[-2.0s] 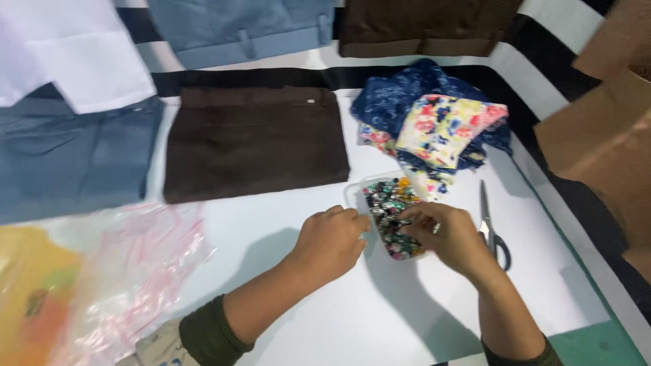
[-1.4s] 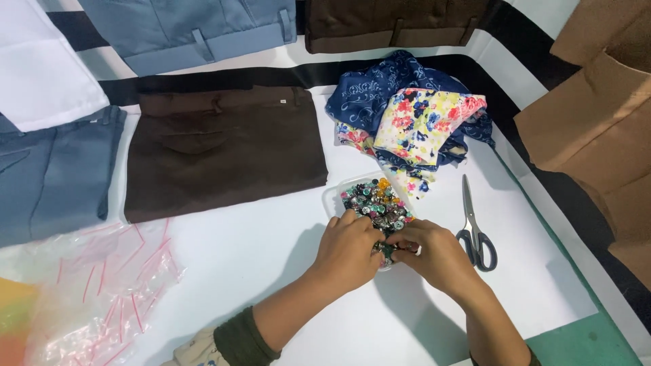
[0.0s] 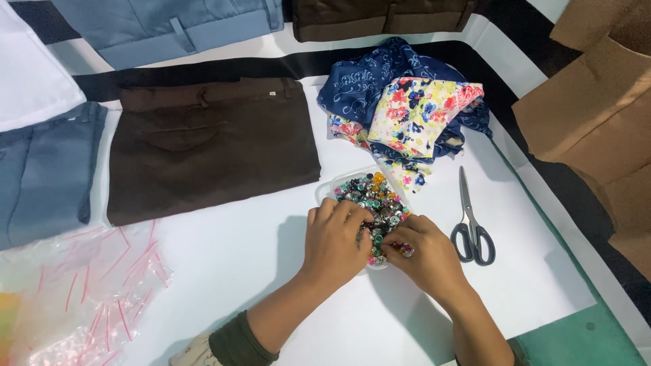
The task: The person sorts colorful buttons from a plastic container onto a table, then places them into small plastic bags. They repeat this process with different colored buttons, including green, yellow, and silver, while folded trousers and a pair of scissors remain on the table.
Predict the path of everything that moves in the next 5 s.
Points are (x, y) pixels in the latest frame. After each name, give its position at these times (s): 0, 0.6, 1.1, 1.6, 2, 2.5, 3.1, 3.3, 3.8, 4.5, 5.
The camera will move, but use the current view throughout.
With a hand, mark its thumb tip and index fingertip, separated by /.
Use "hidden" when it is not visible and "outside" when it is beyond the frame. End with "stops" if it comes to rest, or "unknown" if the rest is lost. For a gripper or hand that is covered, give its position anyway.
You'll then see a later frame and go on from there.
green button: hidden hidden (331, 220) (249, 241) stops
green button: hidden hidden hidden hidden hidden hidden hidden hidden hidden (286, 244) (259, 247)
left hand: (364, 231)/(369, 223) (371, 245)/(375, 237) (331, 228)/(331, 218) (247, 248)/(249, 240) (248, 250)/(250, 241) (285, 247)/(289, 240) (356, 239)/(351, 232) (357, 239)/(350, 236) (354, 234)/(354, 229) (256, 251)/(256, 245) (248, 256)/(246, 254)
right hand: (385, 251)/(387, 242) (386, 252)/(384, 242) (377, 226)/(382, 219) (269, 246)/(264, 240) (264, 245)/(258, 236) (335, 226)/(326, 216) (400, 217)/(392, 208) (385, 208)/(380, 198) (381, 212)/(380, 201) (290, 249)/(284, 239) (262, 252)/(261, 242)

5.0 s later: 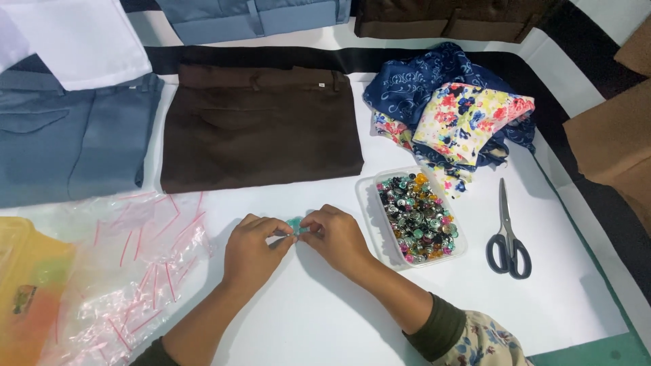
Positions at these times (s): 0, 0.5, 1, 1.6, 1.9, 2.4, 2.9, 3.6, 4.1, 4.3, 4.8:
left hand: (290, 238)/(289, 235) (289, 235)/(289, 231) (356, 217)/(364, 209) (397, 186)/(406, 181) (395, 188)/(403, 184) (398, 187)/(402, 184) (352, 204)/(352, 192) (290, 245)/(286, 237) (300, 245)/(296, 235) (334, 243)/(336, 235) (453, 226)/(460, 222)
right hand: (305, 236)/(304, 226) (308, 233)/(307, 227) (413, 196)/(404, 188) (417, 204)/(413, 194) (416, 204)/(412, 196) (416, 204)/(413, 196) (416, 195)/(414, 184) (303, 244)/(300, 235) (334, 240)/(330, 231) (405, 233)/(398, 222) (463, 253)/(460, 247)

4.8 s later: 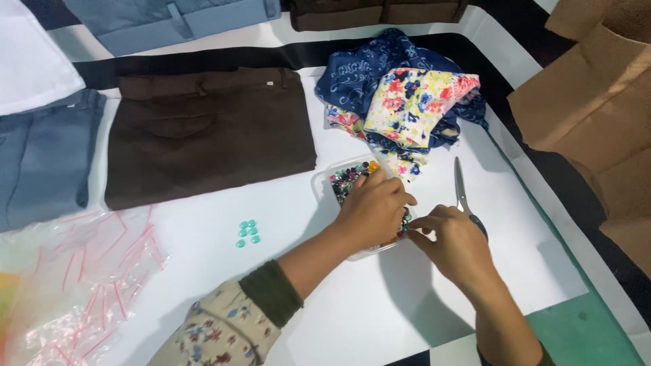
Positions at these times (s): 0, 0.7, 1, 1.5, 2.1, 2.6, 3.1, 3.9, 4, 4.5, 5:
green button: hidden (411, 222) (410, 222) (409, 220) (300, 245) (262, 248) stops
left hand: (401, 209)/(409, 204) (402, 217)/(405, 213) (409, 225)/(405, 219) (406, 221)/(401, 217) (250, 247)/(244, 249) (239, 252)/(238, 252) (210, 247)/(212, 229) outside outside outside outside
right hand: (414, 234)/(412, 228) (421, 232)/(423, 225) (421, 233)/(422, 225) (417, 229)/(421, 222) (300, 250)/(293, 242) (260, 253)/(253, 247) (240, 260)/(233, 259) outside outside outside outside

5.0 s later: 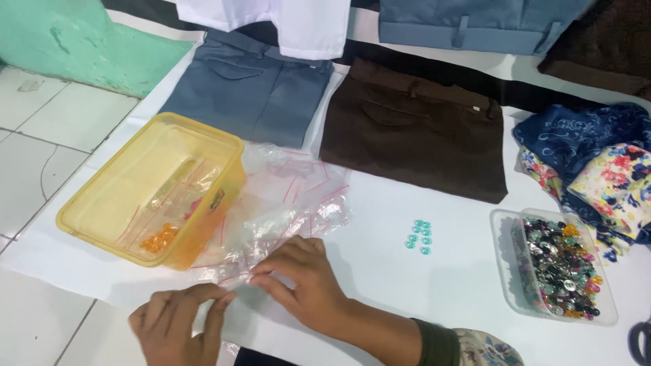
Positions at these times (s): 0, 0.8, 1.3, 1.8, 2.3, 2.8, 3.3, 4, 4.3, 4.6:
small clear zip bag: (240, 303) (407, 227) (400, 228) (400, 231) (398, 218) (392, 218) stops
green button: (419, 223) (419, 223) (419, 223) (419, 223) (419, 223) (418, 224) (411, 211) hidden hidden hidden
green button: (427, 226) hidden hidden hidden hidden hidden hidden (423, 224) (416, 205) hidden
left hand: (221, 288)/(221, 291) (400, 213)/(406, 214) (386, 214)/(387, 226) (403, 233)/(409, 217) (406, 233)/(407, 201) (405, 231)/(405, 204) (411, 232)/(404, 202) stops
right hand: (253, 279)/(255, 275) (425, 214)/(421, 211) (412, 222)/(407, 221) (402, 231)/(406, 222) (430, 213)/(428, 204) (424, 225)/(419, 218) (416, 216)/(415, 206) (430, 228)/(428, 221) (425, 212)/(424, 204) (425, 211)/(421, 203)

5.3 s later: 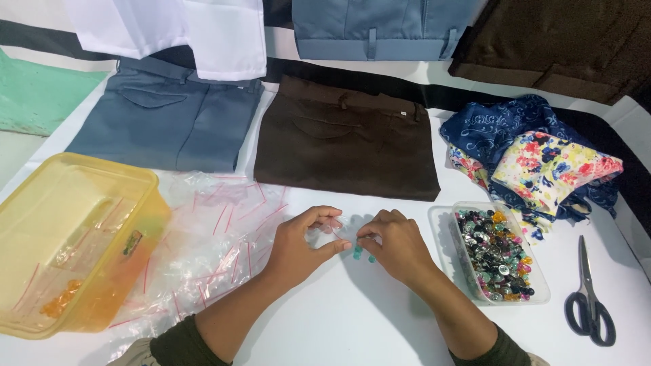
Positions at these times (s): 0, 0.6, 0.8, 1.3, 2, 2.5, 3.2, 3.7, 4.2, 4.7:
green button: (359, 240) (350, 216) hidden hidden hidden hidden hidden hidden hidden hidden
green button: (371, 241) (371, 241) (371, 241) (367, 239) (347, 220) hidden hidden hidden hidden hidden
green button: (358, 249) (358, 249) (358, 249) (358, 249) (358, 249) (363, 251) (349, 220) hidden hidden hidden
green button: (373, 248) (373, 248) (373, 248) (373, 248) (373, 248) (373, 248) (373, 248) (372, 249) (363, 228) (347, 219)
right hand: (363, 239)/(361, 237) (360, 223)/(358, 214) (374, 230)/(373, 225) (372, 242)/(372, 236) (351, 225)/(349, 216) (369, 255)/(362, 248) (356, 230)/(355, 218) (376, 247)/(376, 246) (364, 233)/(366, 224) (350, 228)/(352, 213)

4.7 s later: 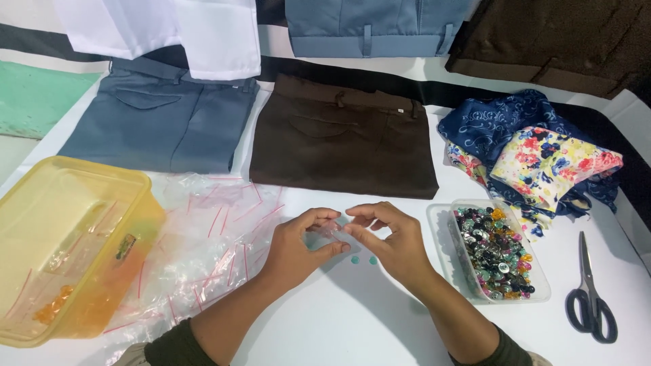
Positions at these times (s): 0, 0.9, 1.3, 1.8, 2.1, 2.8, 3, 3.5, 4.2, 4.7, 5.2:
small clear zip bag: (324, 235) (321, 232) (322, 233) (318, 225) (324, 233) (329, 234) (334, 236) (242, 253) (40, 210) (100, 217) hidden
green button: (354, 259) (350, 222) hidden hidden hidden hidden hidden hidden hidden hidden hidden
green button: (373, 260) (373, 260) (373, 260) (367, 251) (350, 223) hidden hidden hidden hidden hidden hidden
left hand: (348, 248)/(337, 219) (345, 244)/(336, 216) (346, 244)/(338, 217) (339, 232)/(332, 205) (348, 242)/(345, 213) (341, 236)/(345, 216) (338, 236)/(347, 225) (234, 238)/(238, 233) outside (101, 222)/(95, 218) (121, 175)/(123, 154)
right hand: (346, 229)/(349, 214) (353, 232)/(352, 219) (354, 229)/(356, 218) (367, 254)/(366, 246) (355, 227)/(356, 218) (346, 231)/(345, 223) (348, 223)/(346, 215) (252, 239)/(249, 198) (41, 190)/(31, 186) (112, 197)/(116, 207) (156, 175)/(154, 166)

